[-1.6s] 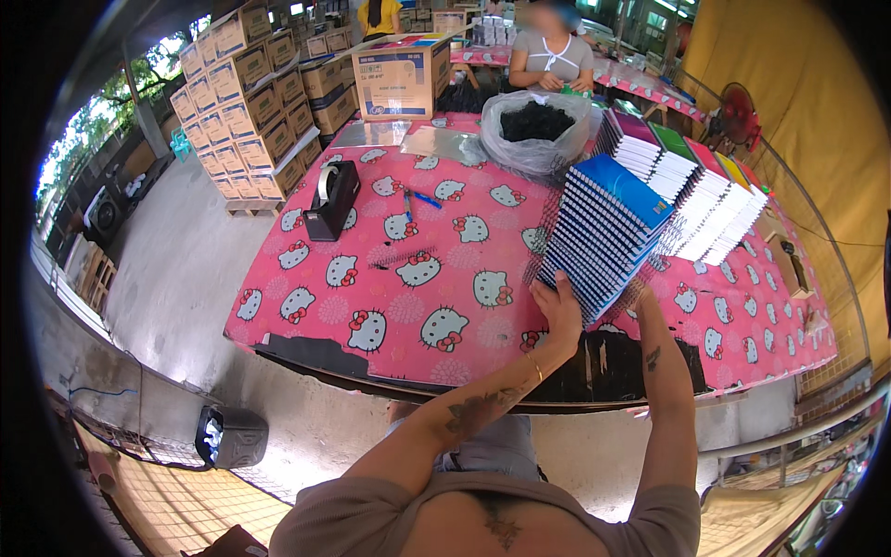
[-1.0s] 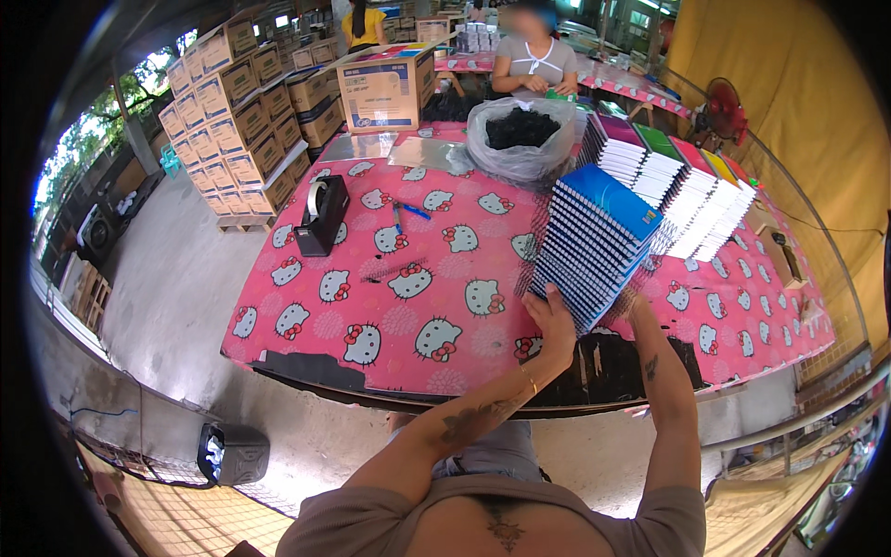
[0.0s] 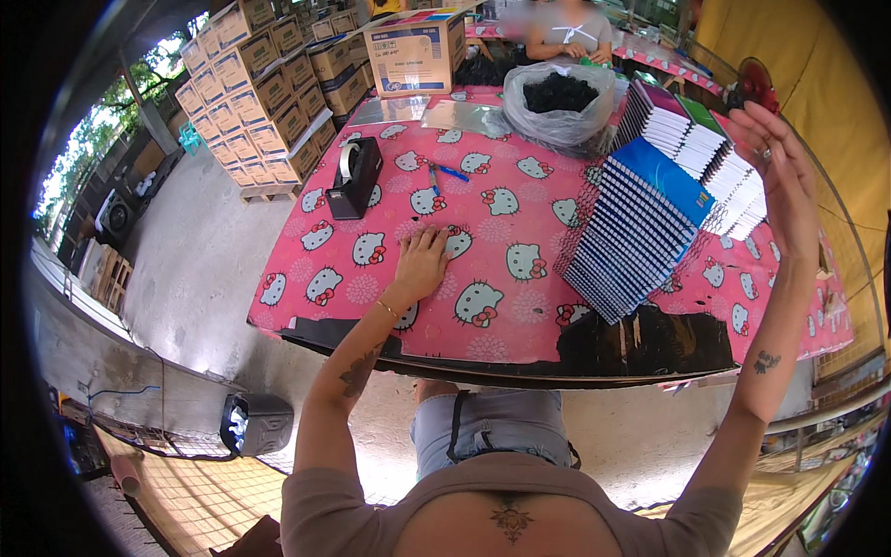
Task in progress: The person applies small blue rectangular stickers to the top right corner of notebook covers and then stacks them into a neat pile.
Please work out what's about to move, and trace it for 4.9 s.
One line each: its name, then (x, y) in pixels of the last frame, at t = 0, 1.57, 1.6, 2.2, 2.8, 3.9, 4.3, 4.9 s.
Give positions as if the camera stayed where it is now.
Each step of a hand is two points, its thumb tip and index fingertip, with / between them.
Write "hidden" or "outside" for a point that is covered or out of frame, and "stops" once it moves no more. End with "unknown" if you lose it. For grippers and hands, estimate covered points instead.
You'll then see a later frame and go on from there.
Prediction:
blue-handled wire cutters: (441, 173) (408, 224) (410, 227) (539, 243) (603, 228) (609, 215) (611, 229) (606, 232)
left hand: (447, 255)/(443, 230) (419, 234)/(404, 213) (419, 235)/(406, 214) (531, 238)/(549, 235) (589, 207)/(606, 214) (597, 191)/(612, 206) (598, 206)/(611, 220) (593, 211)/(607, 226)
right hand: (779, 136)/(746, 105) (572, 333)/(581, 306) (573, 334)/(580, 307) (605, 212)/(597, 140) (588, 147)/(595, 142) (589, 163)/(587, 154) (576, 142)/(575, 140) (581, 180)/(591, 165)

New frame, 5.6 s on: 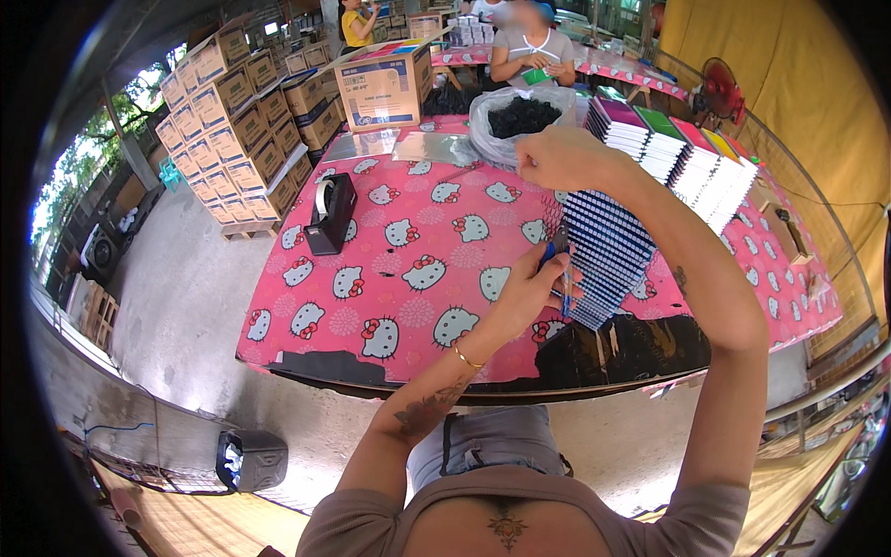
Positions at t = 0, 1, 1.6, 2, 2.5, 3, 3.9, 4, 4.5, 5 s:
right hand: (528, 169)/(533, 167) (548, 214)/(557, 195) (546, 214)/(560, 191) (544, 212)/(560, 189) (545, 206)/(558, 187) (551, 215)/(556, 200) (548, 231)/(556, 209) (548, 226)/(555, 207) (551, 234)/(551, 211) (550, 227)/(548, 223)

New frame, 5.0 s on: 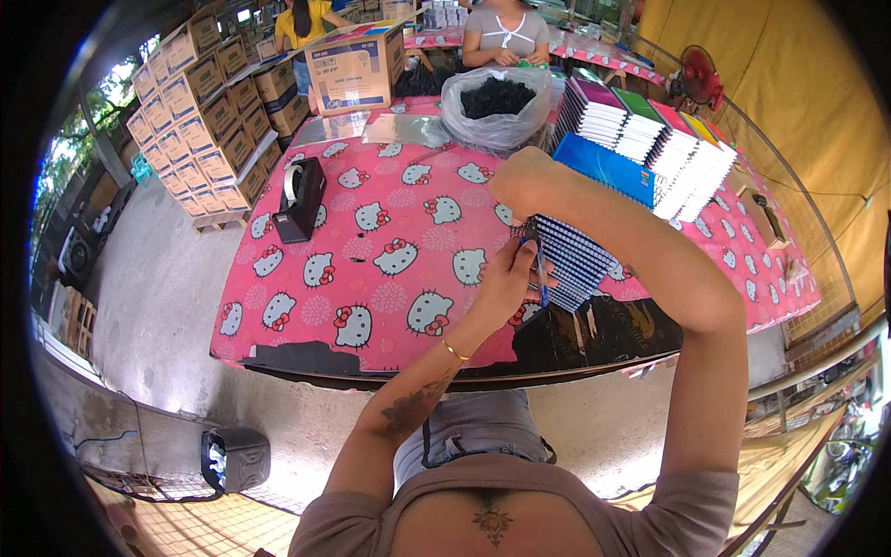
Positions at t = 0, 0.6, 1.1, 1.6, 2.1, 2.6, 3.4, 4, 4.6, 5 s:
blue-handled wire cutters: (536, 251) (532, 256) (530, 261) (530, 261) (529, 264) (527, 267) (522, 281) (525, 287) (522, 286) (524, 296)
left hand: (531, 241)/(538, 247) (530, 246)/(536, 254) (528, 252)/(532, 255) (529, 253)/(533, 258) (525, 256)/(531, 263) (521, 259)/(527, 268) (522, 273)/(528, 283) (521, 276)/(526, 289) (519, 276)/(525, 285) (521, 284)/(525, 294)
right hand: (522, 207)/(520, 204) (513, 214)/(515, 210) (514, 221)/(511, 215) (518, 228)/(515, 215) (515, 224)/(514, 219) (508, 223)/(505, 223) (511, 232)/(506, 230) (498, 235)/(498, 236) (495, 238)/(495, 239) (503, 244)/(499, 243)

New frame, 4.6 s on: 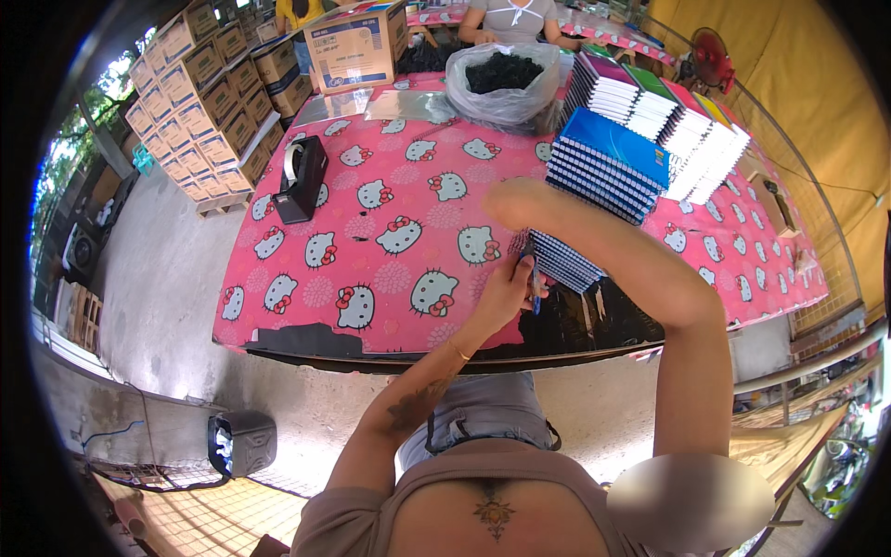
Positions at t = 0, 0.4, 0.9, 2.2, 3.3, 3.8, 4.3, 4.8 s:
blue-handled wire cutters: (532, 266) (534, 276) (532, 279) (531, 285) (528, 282) (525, 282) (527, 284) (532, 285)
right hand: (504, 215)/(504, 216) (512, 221)/(508, 220) (508, 224)/(504, 225) (504, 237)/(502, 232) (502, 251)/(505, 243) (497, 250)/(503, 242) (513, 251)/(504, 247) (515, 250)/(506, 248)

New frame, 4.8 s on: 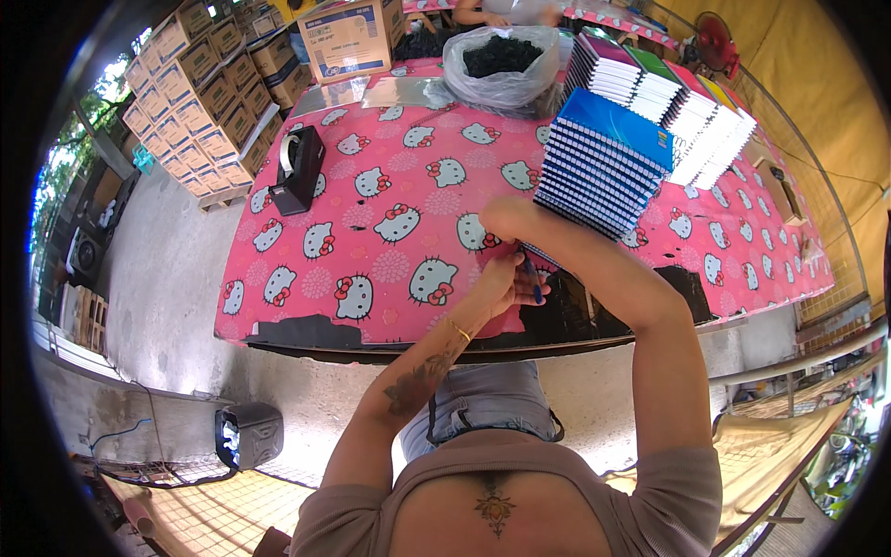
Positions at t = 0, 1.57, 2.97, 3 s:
blue-handled wire cutters: (532, 272) (361, 228) (539, 179) (540, 179)
left hand: (519, 252)/(532, 265) (359, 230)/(359, 224) (521, 172)/(540, 170) (521, 172)/(540, 170)
right hand: (514, 236)/(506, 233) (445, 252)/(421, 202) (572, 158)/(548, 124) (573, 158)/(548, 124)

